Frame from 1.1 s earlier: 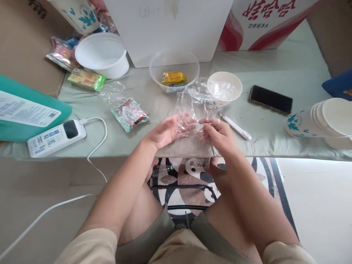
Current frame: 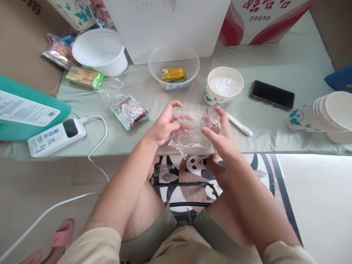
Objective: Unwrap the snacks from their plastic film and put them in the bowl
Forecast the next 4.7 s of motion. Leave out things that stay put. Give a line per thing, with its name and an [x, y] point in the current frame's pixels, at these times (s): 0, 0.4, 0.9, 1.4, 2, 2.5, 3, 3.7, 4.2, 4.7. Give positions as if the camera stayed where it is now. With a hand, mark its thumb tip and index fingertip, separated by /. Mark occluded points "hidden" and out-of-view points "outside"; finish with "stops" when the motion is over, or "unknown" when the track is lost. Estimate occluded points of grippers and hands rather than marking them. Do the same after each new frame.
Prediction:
clear plastic film: [194, 132] [198, 126] [201, 122] [199, 128] [241, 82] hidden hidden hidden hidden hidden
clear plastic film: [118, 98] [118, 98] [118, 98] [118, 98] [118, 98] [118, 98] [126, 100] [191, 115] [181, 106] [189, 110]
mint green and brown snack packets: [130, 112] [130, 112] [130, 112] [130, 112] [130, 112] [130, 112] [145, 118] [190, 117] [179, 110] [186, 113]
white utility knife: [238, 124] [238, 124] [238, 124] [238, 124] [238, 124] [238, 124] [238, 124] [238, 124] [232, 119] [195, 121]
left hand: [185, 125]/[181, 108] [189, 126]/[189, 121] [182, 118]/[178, 112] [201, 129]/[199, 129] [185, 113]/[183, 115] [132, 105]/[131, 112] [80, 110]/[89, 114] [188, 121]/[193, 117] [181, 113]/[178, 105] [191, 125]/[182, 109]
right hand: [203, 128]/[207, 114] [203, 129]/[202, 122] [207, 129]/[213, 123] [202, 129]/[205, 125] [237, 89]/[240, 91] [193, 75]/[190, 75] [139, 126]/[145, 107] [190, 126]/[195, 112] [232, 122]/[236, 116] [196, 129]/[193, 131]

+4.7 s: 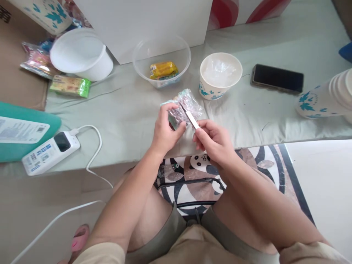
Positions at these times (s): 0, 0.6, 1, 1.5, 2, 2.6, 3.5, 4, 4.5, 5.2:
clear plastic film: [184, 108] [177, 113] [184, 125] [186, 118] [186, 118] [181, 134] [162, 125] [154, 116] [160, 120] [168, 121]
mint green and brown snack packets: [181, 111] [176, 116] [186, 130] [188, 120] [189, 118] [189, 118] [193, 114] [242, 97] [205, 80] [161, 60]
white utility knife: [192, 120] [214, 116] [225, 119] stops
left hand: [189, 124]/[177, 108] [177, 118]/[162, 110] [175, 118]/[166, 113] [146, 115]/[137, 105] [159, 120]/[163, 118] [156, 115]/[152, 135] [165, 141]/[161, 143] [151, 130]/[148, 135] [150, 128]/[148, 135] [170, 134]/[166, 141]
right hand: [194, 129]/[191, 131] [218, 120]/[217, 119] [204, 131]/[197, 111] [237, 117]/[228, 113] [213, 127]/[208, 129] [207, 129]/[205, 129] [196, 129]/[194, 106] [244, 104]/[233, 95] unknown

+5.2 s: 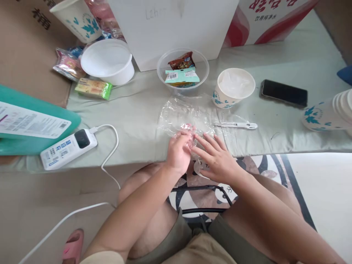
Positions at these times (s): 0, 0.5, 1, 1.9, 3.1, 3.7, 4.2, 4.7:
clear plastic film: [187, 125] [199, 130] [204, 134] [208, 138] [205, 128] [203, 129] [207, 130] [203, 137]
left hand: [190, 136]/[186, 142] [166, 129]/[164, 136] [174, 136]/[168, 120] [185, 130]/[185, 132] [185, 153]/[181, 144] [165, 115]/[163, 119] [176, 127]/[173, 121] [199, 155]/[205, 139]
right hand: [201, 163]/[188, 148] [235, 140]/[232, 145] [235, 145]/[238, 155] [241, 140]/[244, 145] [242, 129]/[243, 129] [238, 126]/[235, 133] [240, 131]/[244, 119] [212, 153]/[208, 153]

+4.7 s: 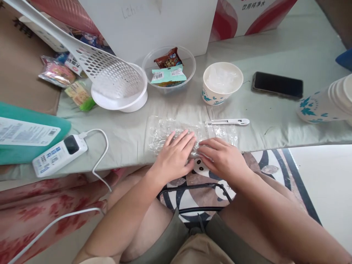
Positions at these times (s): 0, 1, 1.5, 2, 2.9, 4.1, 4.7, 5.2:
clear plastic film: [193, 137] [216, 191] [205, 122] [204, 130] [207, 154] [211, 148] [216, 153] [221, 158]
white plastic bowl: [120, 89] [120, 89] [120, 89] [120, 89] [120, 89] [156, 79] outside outside
left hand: [189, 156]/[196, 139] [185, 156]/[201, 157] [187, 146]/[172, 124] [194, 152]/[190, 124] [201, 159]/[202, 146] [158, 105]/[157, 103] outside outside
right hand: [202, 153]/[199, 153] [208, 149]/[201, 129] [222, 130]/[224, 114] [214, 150]/[211, 130] [222, 136]/[221, 143] [220, 136]/[216, 140] unknown

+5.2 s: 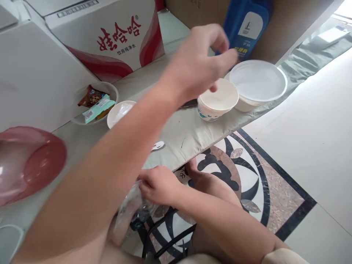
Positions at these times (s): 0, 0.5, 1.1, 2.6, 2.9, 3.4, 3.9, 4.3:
clear plastic film: [132, 209] [119, 184] [104, 204] hidden hidden hidden hidden hidden
left hand: [231, 54]/[226, 55] [67, 181]/[81, 163] [79, 194]/[91, 196] [47, 204]/[59, 204] outside outside outside outside
right hand: [142, 185]/[133, 186] [125, 177]/[126, 177] [117, 183]/[121, 187] [132, 135]/[136, 129] [98, 138]/[93, 139] unknown

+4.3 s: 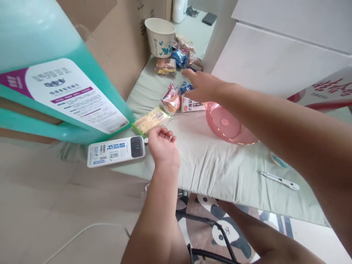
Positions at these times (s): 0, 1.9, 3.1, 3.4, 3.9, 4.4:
white utility knife: [281, 180] [281, 180] [289, 176] [288, 177] [279, 186] [296, 177]
yellow snack packet in film: [193, 104] [270, 184] [252, 155] [263, 159] [253, 146] [262, 175]
left hand: [160, 128]/[159, 131] [290, 199]/[278, 167] [265, 167]/[260, 162] [269, 173]/[272, 172] [271, 161]/[255, 152] [266, 179]/[263, 164]
right hand: [182, 98]/[181, 81] [295, 189]/[290, 174] [294, 187]/[282, 184] [290, 189]/[274, 187] [286, 195]/[271, 193] [294, 188]/[289, 174]

